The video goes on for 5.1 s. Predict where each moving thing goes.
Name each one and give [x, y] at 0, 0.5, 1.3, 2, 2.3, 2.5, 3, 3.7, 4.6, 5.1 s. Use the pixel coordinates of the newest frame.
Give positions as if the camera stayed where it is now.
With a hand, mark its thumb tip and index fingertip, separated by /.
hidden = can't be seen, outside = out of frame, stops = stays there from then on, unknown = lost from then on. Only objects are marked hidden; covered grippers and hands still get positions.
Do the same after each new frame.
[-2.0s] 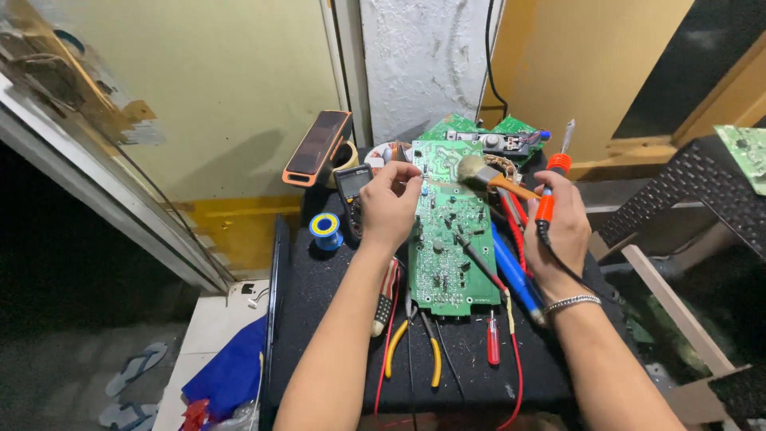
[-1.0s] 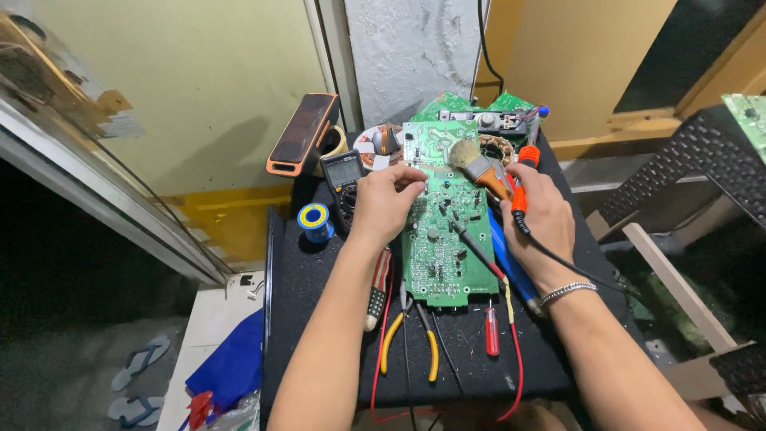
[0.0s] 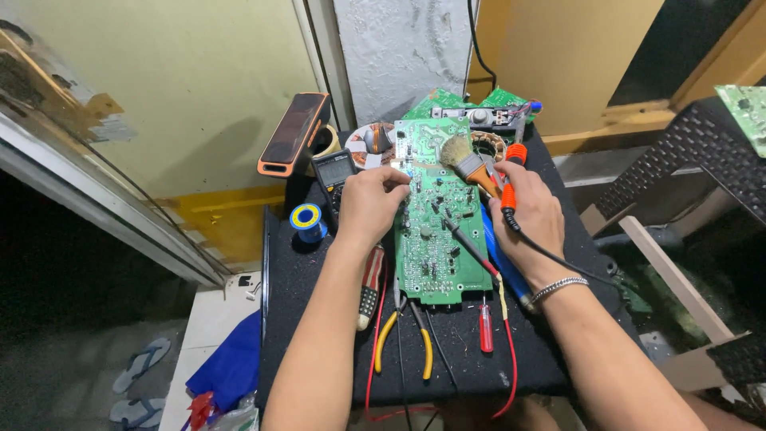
orange-handled soldering iron: [512, 174] [513, 174] [514, 172] [500, 192] [491, 198] [489, 199] [486, 205] stops
right hand: [495, 202]/[497, 167] [494, 201]/[497, 168] [488, 185]/[496, 166] [509, 186]/[497, 177] [496, 190]/[483, 183] [492, 192]/[481, 185] [489, 198]/[476, 188] stops

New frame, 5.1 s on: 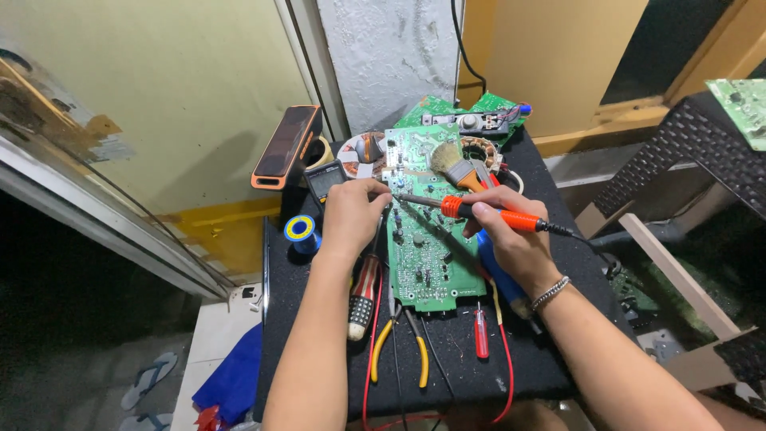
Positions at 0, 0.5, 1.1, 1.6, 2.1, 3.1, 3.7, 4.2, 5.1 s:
orange-handled soldering iron: [473, 212] [483, 204] [485, 201] [477, 187] [472, 185] [505, 171] [519, 179] [487, 193] [490, 191]
blue and yellow solder spool: [302, 235] [302, 235] [302, 235] [302, 235] [302, 235] [302, 235] [298, 231] [288, 246] [360, 197]
left hand: [387, 196]/[389, 192] [386, 195]/[389, 189] [383, 195]/[387, 187] [385, 195]/[389, 189] [386, 196]/[388, 190] [281, 198]/[274, 188] [308, 242]/[282, 220] [304, 250]/[263, 231] [372, 209]/[344, 176]
right hand: [474, 206]/[462, 197] [486, 198]/[471, 191] [489, 195]/[476, 188] [473, 193]/[469, 171] [460, 198]/[461, 168] [484, 187]/[493, 154] [500, 188]/[507, 156] [469, 204]/[465, 179] [499, 181]/[488, 182]

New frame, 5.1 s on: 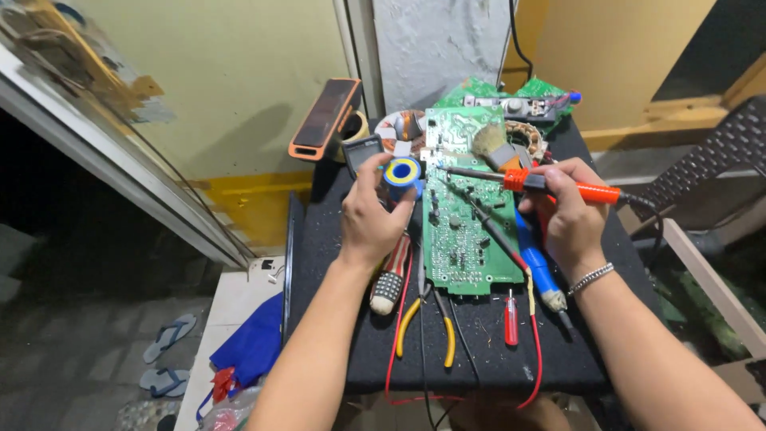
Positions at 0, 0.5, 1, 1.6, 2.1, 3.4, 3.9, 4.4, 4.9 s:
orange-handled soldering iron: [537, 183] [528, 188] [525, 191] [525, 193] stops
right hand: [549, 173]/[536, 174] [539, 171]/[524, 176] [533, 175]/[520, 180] [535, 180]/[520, 184] stops

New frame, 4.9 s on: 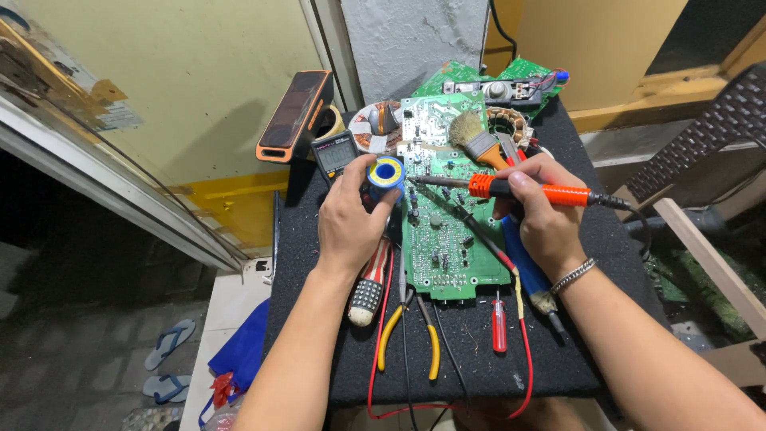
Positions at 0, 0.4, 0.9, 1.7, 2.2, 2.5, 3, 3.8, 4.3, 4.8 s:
orange-handled soldering iron: [503, 188] [502, 188] [505, 187] [504, 187] [502, 188] [504, 187] [508, 185] [476, 187] [514, 161] [482, 178]
blue and yellow solder spool: [385, 180] [385, 179] [383, 178] [385, 178] [385, 178] [384, 177] [382, 175] [420, 195] [332, 162] [425, 196]
left hand: [397, 192]/[372, 158] [396, 192]/[372, 157] [395, 191]/[370, 155] [398, 192]/[373, 156] [398, 192]/[373, 157] [396, 190]/[371, 155] [392, 187]/[368, 152] [436, 212]/[406, 160] [350, 168]/[313, 145] [438, 212]/[408, 160]
right hand: [514, 174]/[498, 176] [513, 175]/[498, 176] [518, 173]/[500, 175] [515, 174]/[499, 176] [514, 174]/[498, 176] [516, 173]/[498, 175] [519, 171]/[501, 174] [458, 202]/[452, 181] [508, 174]/[494, 153] [458, 199]/[458, 168]

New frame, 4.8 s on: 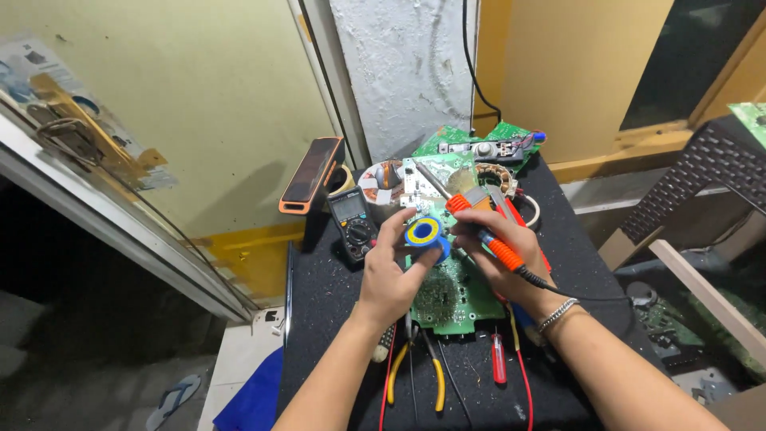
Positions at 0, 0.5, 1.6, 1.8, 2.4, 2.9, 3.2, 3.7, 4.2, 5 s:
orange-handled soldering iron: [473, 221] [471, 222] [511, 222] [506, 225] [502, 228] stops
blue and yellow solder spool: [426, 238] [427, 241] [390, 225] stops
left hand: [437, 251]/[410, 208] [442, 255]/[411, 210] [401, 231]/[382, 222] [401, 233]/[382, 222] [402, 235]/[385, 222] [403, 235]/[386, 223] [403, 235]/[386, 224] [401, 234]/[384, 222] [398, 232]/[381, 219] [404, 235]/[387, 221]
right hand: [454, 240]/[452, 214] [460, 237]/[455, 215] [522, 205]/[509, 218] [517, 209]/[505, 224] [507, 213]/[497, 222] stops

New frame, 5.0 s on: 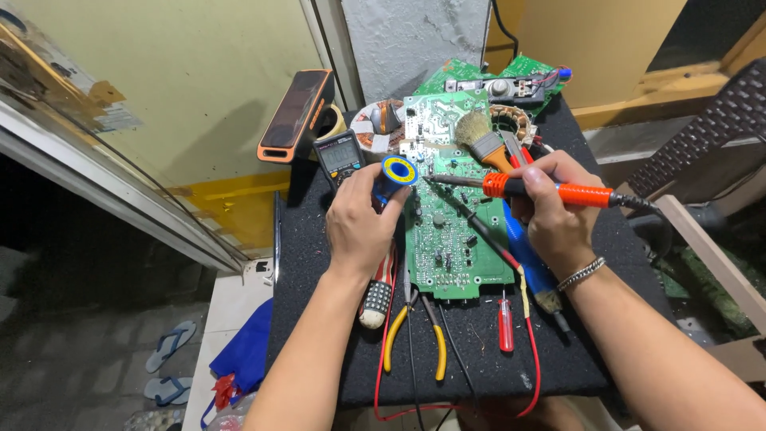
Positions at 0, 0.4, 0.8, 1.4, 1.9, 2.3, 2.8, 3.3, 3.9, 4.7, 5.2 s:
orange-handled soldering iron: [519, 187] [518, 190] [517, 193] [511, 204] stops
right hand: [528, 168]/[513, 177] [526, 172]/[510, 181] [525, 175]/[509, 183] [514, 190]/[504, 190] stops

